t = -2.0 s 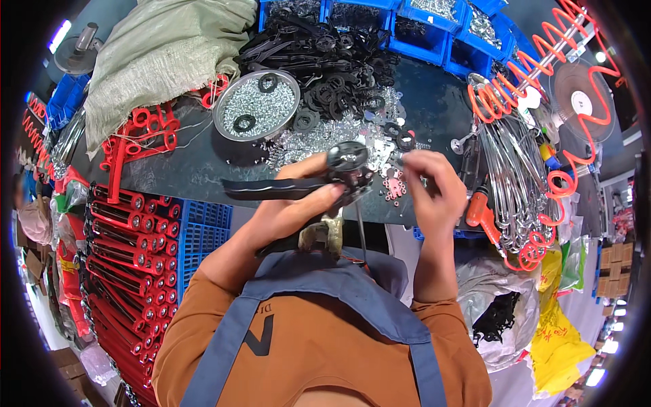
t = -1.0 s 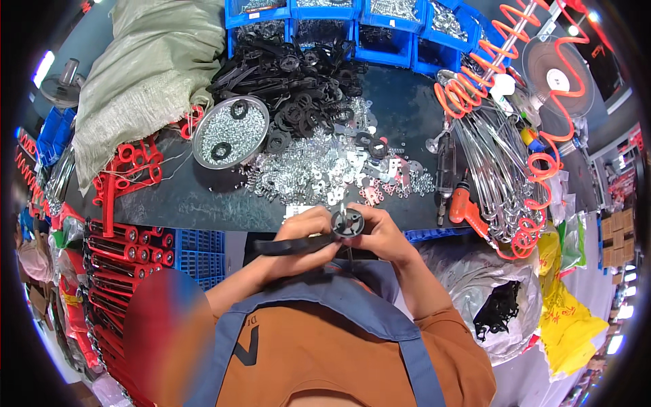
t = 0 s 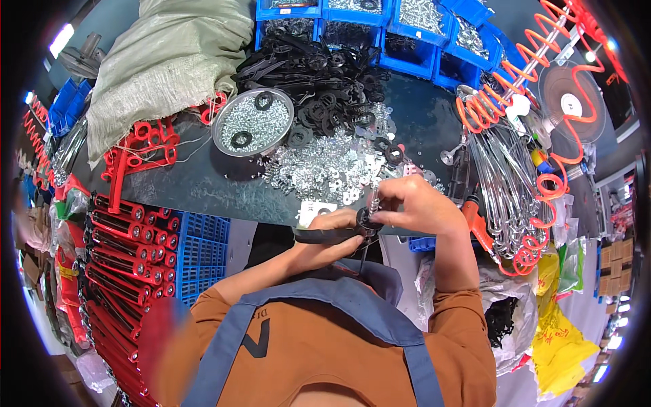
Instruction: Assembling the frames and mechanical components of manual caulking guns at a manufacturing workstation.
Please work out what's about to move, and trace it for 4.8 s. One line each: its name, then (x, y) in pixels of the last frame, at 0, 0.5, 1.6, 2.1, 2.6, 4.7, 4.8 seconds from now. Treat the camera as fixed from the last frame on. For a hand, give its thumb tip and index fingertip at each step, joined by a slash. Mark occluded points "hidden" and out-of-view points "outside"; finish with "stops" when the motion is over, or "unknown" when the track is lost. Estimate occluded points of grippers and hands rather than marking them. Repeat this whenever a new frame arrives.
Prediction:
black caulking gun assembly with steel rod: (351, 231) (348, 234) (453, 43) stops
left hand: (359, 243)/(364, 231) (354, 237)/(372, 202) (321, 257)/(338, 243) (327, 265)/(336, 256) (317, 271)/(333, 262) (327, 221)/(337, 206) (319, 253)/(329, 239)
right hand: (375, 214)/(379, 200) (358, 258)/(359, 247) (449, 80)/(450, 87) (459, 77)/(465, 83) (485, 70)/(484, 74) (493, 42)/(494, 41) (492, 41)/(488, 37)

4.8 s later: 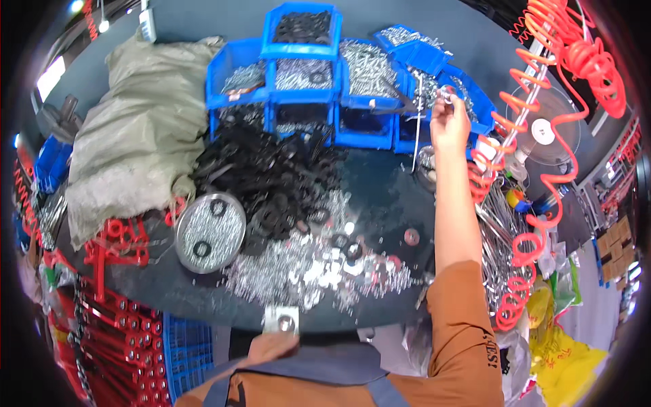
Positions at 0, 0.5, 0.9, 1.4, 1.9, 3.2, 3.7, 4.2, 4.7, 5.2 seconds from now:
round silver plunger disc: (446, 95) (283, 315) (278, 319) (279, 321) (268, 332) (286, 316) stops
black caulking gun handle frame: hidden hidden hidden hidden hidden hidden hidden hidden (216, 169) (262, 250)
left hand: (289, 347)/(296, 337) (268, 304)/(293, 294) (275, 317)/(282, 301) (278, 318)/(285, 302) (263, 308)/(278, 309) (276, 316)/(278, 304) (268, 307)/(268, 295) (257, 178)/(255, 172) (237, 184)/(236, 178) (248, 280)/(247, 270)
right hand: (456, 101)/(452, 97) (294, 315)/(287, 298) (291, 323)/(292, 308) (293, 327)/(301, 319) (283, 344)/(279, 337) (298, 309)/(295, 299) (322, 295)/(322, 286) (326, 299)/(325, 294) (340, 294)/(338, 289) (285, 283)/(301, 273)

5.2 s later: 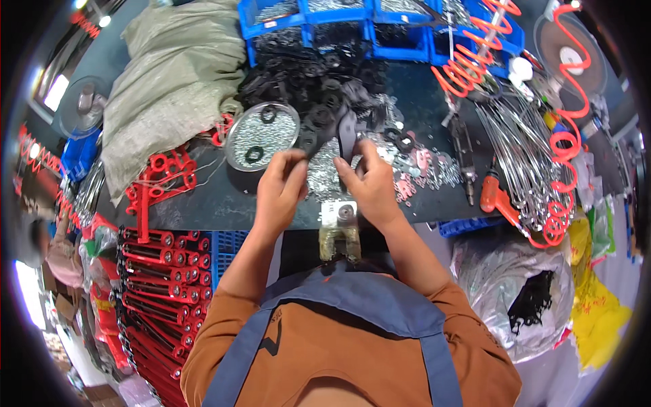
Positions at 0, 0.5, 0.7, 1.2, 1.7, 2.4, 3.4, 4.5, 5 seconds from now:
black caulking gun handle frame: (315, 132) (317, 227) (294, 231) (300, 243) (303, 240) (320, 223) (324, 215) (329, 230) (309, 235)
black caulking gun trigger lever: (348, 132) (337, 216) (265, 225) hidden hidden hidden hidden hidden hidden
small silver pivot pin: hidden hidden hidden hidden (399, 165) (345, 194) hidden hidden hidden
small steel spring: hidden hidden hidden hidden hidden hidden (389, 185) (337, 201) (314, 200)
left hand: (303, 164)/(301, 157) (336, 248)/(315, 191) (296, 215)/(289, 187) (314, 232)/(301, 194) (317, 231)/(311, 197) (345, 202)/(320, 163) (327, 203)/(327, 162) (337, 209)/(328, 200) (313, 202)/(308, 195)
right hand: (341, 162)/(357, 153) (329, 233)/(336, 227) (331, 252)/(335, 238) (386, 170)/(384, 162) (396, 165)/(398, 165) (352, 185)/(351, 190) (391, 192)/(392, 183) (348, 222)/(340, 205) (384, 194)/(386, 187)

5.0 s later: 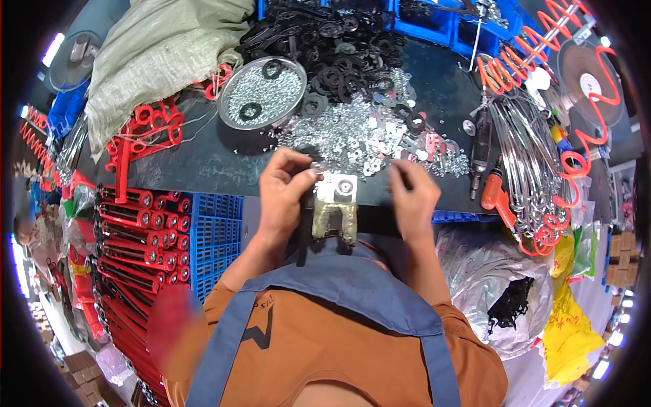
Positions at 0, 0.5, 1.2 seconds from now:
black caulking gun handle frame: (306, 209) (311, 205) (319, 214)
small pinkish metal push plate: hidden (418, 150) (337, 178)
left hand: (315, 172)/(311, 163) (317, 169)/(315, 158) (330, 181)/(335, 165)
right hand: (391, 174)/(395, 167) (410, 150)/(413, 149) (346, 199)/(343, 184)

